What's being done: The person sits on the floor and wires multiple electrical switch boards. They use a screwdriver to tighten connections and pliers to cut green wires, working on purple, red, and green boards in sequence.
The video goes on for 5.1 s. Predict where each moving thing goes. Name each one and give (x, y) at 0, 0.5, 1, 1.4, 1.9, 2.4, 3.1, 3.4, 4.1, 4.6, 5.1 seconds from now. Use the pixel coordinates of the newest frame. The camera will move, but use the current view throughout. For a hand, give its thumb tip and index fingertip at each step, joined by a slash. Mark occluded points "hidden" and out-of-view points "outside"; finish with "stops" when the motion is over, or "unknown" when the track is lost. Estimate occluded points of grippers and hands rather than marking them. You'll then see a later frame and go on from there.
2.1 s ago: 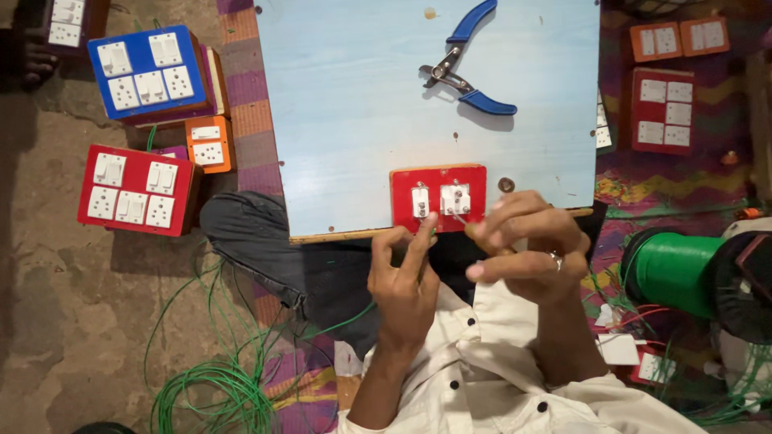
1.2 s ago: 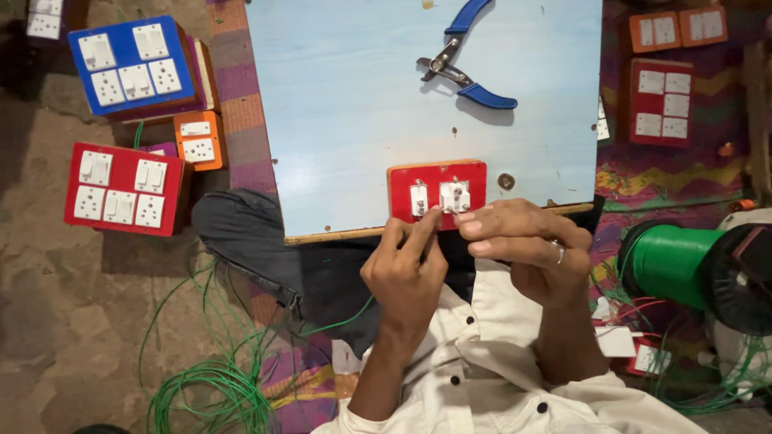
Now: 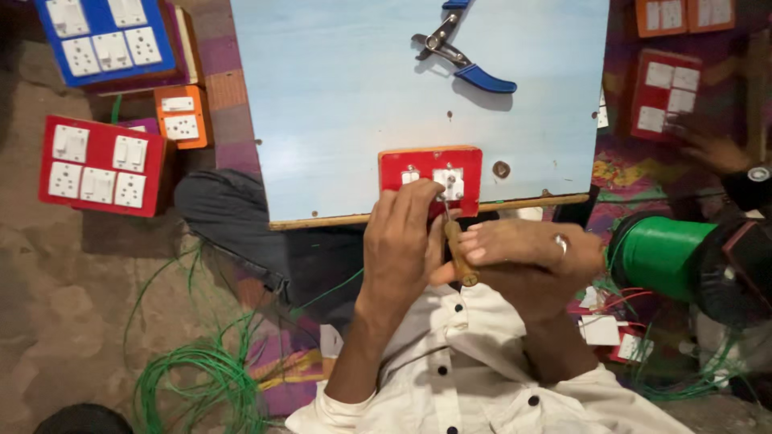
small red switch plate: (431, 181) (427, 195) (428, 199) (428, 199) (428, 199) (428, 199) (428, 199) (428, 199) (429, 194) stops
yellow-handled screwdriver: (456, 241) (413, 159) (413, 159) (413, 159) (413, 159) (413, 159) (413, 159) (413, 159) (453, 145) (460, 225) (450, 231)
blue-handled pliers: (452, 49) (452, 49) (573, 185) (412, 254) (457, 274) (483, 244) (479, 216) (494, 220) (425, 59) stops
coil of green wire: (199, 383) (199, 383) (206, 404) (206, 412) (212, 401) (204, 401) stops
left hand: (442, 219)/(436, 188) (451, 203)/(433, 203) (421, 235)/(394, 219) (393, 239)/(381, 235) (420, 278)/(412, 266) (406, 220)/(397, 213) (454, 214)/(435, 198) (469, 210)/(434, 208) (418, 206)/(393, 237) (408, 214)/(400, 214) (394, 221)/(401, 200)
right hand: (469, 265)/(482, 254) (428, 97)/(436, 54) (561, 184)/(525, 201) (401, 275)/(399, 255) (445, 277)/(456, 253) (462, 246)/(483, 213) (479, 226)/(493, 196) (472, 239)/(484, 206) (468, 133)/(470, 107) (429, 213)/(433, 195) (430, 218)/(434, 209)

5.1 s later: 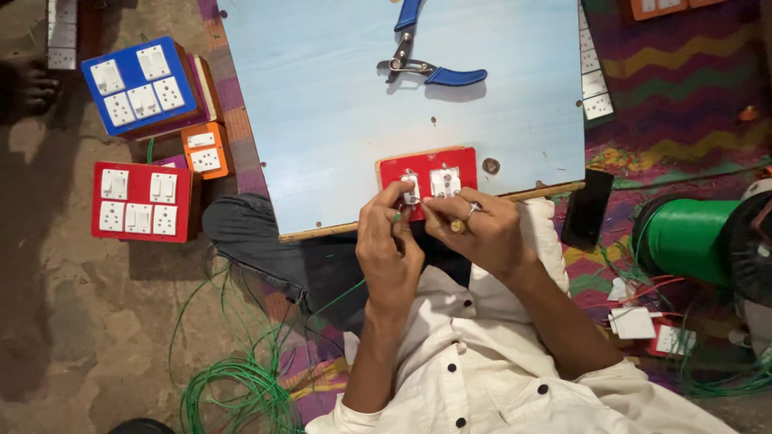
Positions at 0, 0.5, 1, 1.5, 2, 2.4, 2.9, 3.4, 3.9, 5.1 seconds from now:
yellow-handled screwdriver: (451, 221) (450, 223) (449, 220) (449, 222) (455, 212) (482, 207) (433, 205) (444, 221) (440, 221) (505, 196)
left hand: (398, 216)/(402, 194) (400, 222)/(405, 200) (400, 218)/(405, 187) (401, 212)/(404, 203) (406, 209)/(403, 212) (417, 209)/(395, 225) (420, 210)/(399, 224) (424, 214)/(404, 211) (430, 221)/(406, 211) (455, 199)/(432, 222)
right hand: (432, 210)/(434, 201) (435, 207)/(432, 198) (437, 204)/(432, 193) (436, 200)/(435, 193) (431, 193)/(432, 183) (485, 187)/(482, 160) (442, 217)/(431, 208) (431, 233)/(436, 198) (431, 232)/(430, 212) (515, 196)/(544, 173)

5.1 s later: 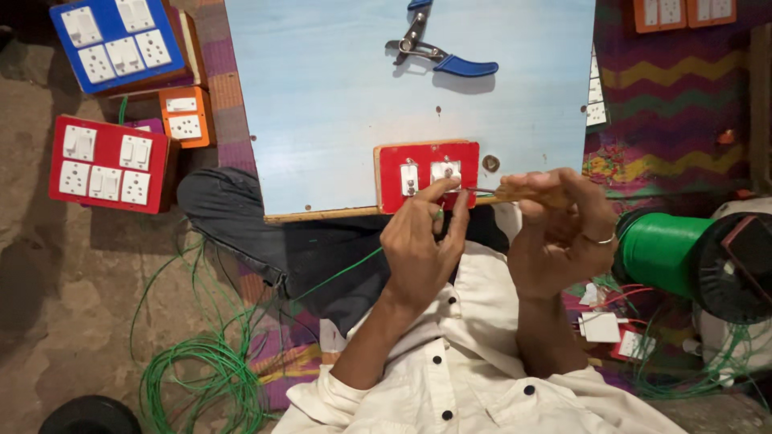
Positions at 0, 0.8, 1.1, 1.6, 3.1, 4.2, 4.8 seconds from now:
yellow-handled screwdriver: (515, 193) (495, 204) (496, 210) (505, 197) (495, 211) (418, 145) (418, 145)
blue-handled pliers: (425, 46) (425, 46) (425, 46) (425, 46) (425, 46) (579, 184) (442, 252)
coil of green wire: (201, 381) (201, 381) (201, 381) (201, 381) (201, 381) (213, 382) (219, 399)
left hand: (464, 192)/(439, 214) (481, 221)/(444, 212) (448, 220)/(451, 198) (447, 213)/(451, 194) (462, 187)/(455, 172) (338, 319)/(342, 321) (423, 229)/(402, 208)
right hand: (529, 195)/(564, 173) (492, 235)/(484, 225) (484, 227)/(494, 225) (510, 217)/(508, 220) (485, 229)/(527, 204) (608, 188)/(541, 183) (432, 264)/(421, 236)

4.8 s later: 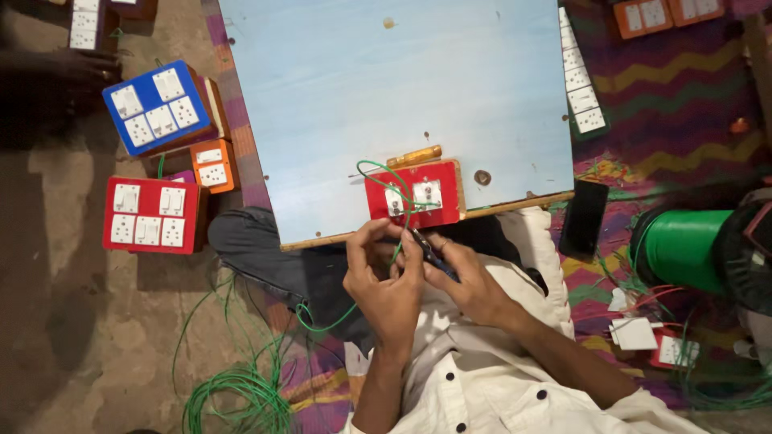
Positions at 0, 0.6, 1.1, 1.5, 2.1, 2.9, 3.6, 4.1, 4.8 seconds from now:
yellow-handled screwdriver: (402, 160) (402, 160) (402, 160) (402, 160) (412, 155) (426, 199) (427, 199) (428, 199) (418, 203)
blue-handled pliers: (432, 253) (457, 253) (463, 244) (480, 209) (380, 53) stops
coil of green wire: (236, 401) (212, 400) stops
cut length of green wire: (384, 178) (355, 198) (361, 195) (369, 167) (360, 167) (358, 145) (361, 140) (359, 142) (357, 146)
left hand: (410, 232)/(389, 215) (390, 223)/(385, 215) (428, 246)/(423, 229) (433, 223)/(383, 261) (400, 204)/(394, 198) (374, 220)/(377, 196) (377, 222)/(381, 191) (377, 222)/(382, 191) (403, 207)/(380, 186)
right hand: (423, 265)/(413, 241) (439, 267)/(445, 236) (448, 242)/(463, 218) (455, 233)/(461, 208) (426, 147)/(424, 138) (401, 204)/(413, 184) (402, 198)/(414, 181) (403, 199)/(415, 180) (402, 206)/(422, 179)

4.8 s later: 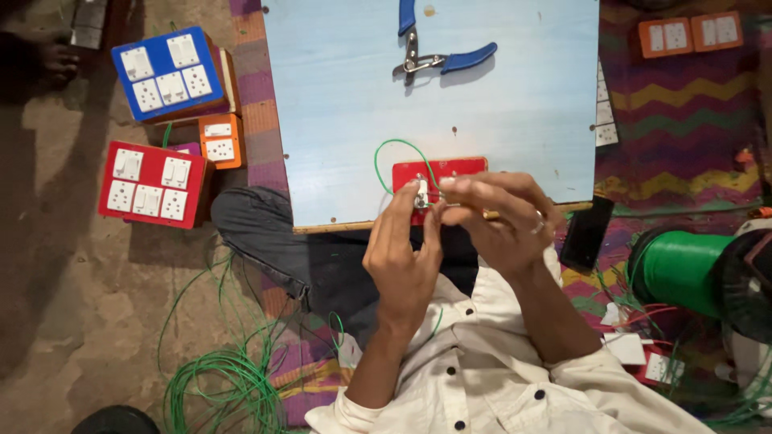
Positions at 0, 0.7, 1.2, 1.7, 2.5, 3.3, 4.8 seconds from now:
small red switch plate: (440, 190) (448, 185) (447, 187) (444, 191) (441, 183) (440, 178) (472, 338)
yellow-handled screwdriver: (456, 207) hidden hidden hidden (461, 202) (453, 215) (460, 144)
cut length of green wire: (392, 142) (404, 142) (405, 139) (401, 141) (395, 135) (393, 130) (500, 372)
left hand: (431, 209)/(412, 186) (432, 215)/(422, 192) (434, 215)/(423, 190) (431, 207)/(420, 193) (435, 201)/(419, 186) (418, 208)/(431, 189) (415, 285)/(492, 284)
right hand: (436, 208)/(466, 184) (453, 226)/(451, 197) (444, 223)/(433, 203) (440, 224)/(434, 202) (442, 210)/(445, 189) (441, 218)/(447, 203) (640, 404)/(605, 384)

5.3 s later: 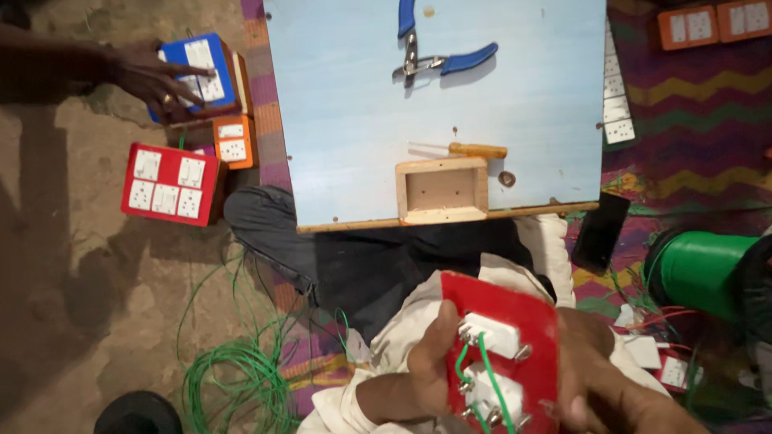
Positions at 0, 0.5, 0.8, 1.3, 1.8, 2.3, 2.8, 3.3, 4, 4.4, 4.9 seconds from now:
small red switch plate: (501, 356) (494, 277) (511, 144) (488, 166) (459, 189) (453, 192) (473, 168) (326, 114) (130, 176) (104, 148) (104, 148)
small wooden box: (443, 190) (443, 190) (443, 190) (443, 190) (443, 190) (443, 190) (478, 176) (355, 119) (140, 183) (122, 142) (122, 142)
long green switch board: (616, 90) (616, 90) (616, 90) (616, 90) (616, 90) (616, 90) (636, 71) (581, 213) (460, 154) (450, 147) (463, 181)
cut length of green wire: (495, 386) (520, 352) (456, 197) (445, 219) (436, 237) (465, 241) (400, 206) (320, 163) (171, 146) (166, 132) (166, 132)
left hand: (444, 303)/(512, 312) (441, 259)/(394, 200) (436, 209)/(454, 171) (450, 190)/(449, 178) (438, 245)/(424, 242) (455, 287)/(453, 265) (489, 198)/(484, 138) (322, 83)/(340, 68) (140, 161)/(97, 179) (307, 212)/(281, 193) (419, 220)/(386, 151)
right hand: outside/(627, 365) (501, 274)/(517, 165) (468, 160)/(502, 113) (460, 188)/(486, 145) (443, 235)/(438, 175) (583, 149)/(587, 106) (623, 114)/(625, 110) (620, 261)/(661, 197) (502, 199)/(519, 133) (486, 229)/(485, 193) (465, 274)/(448, 254)

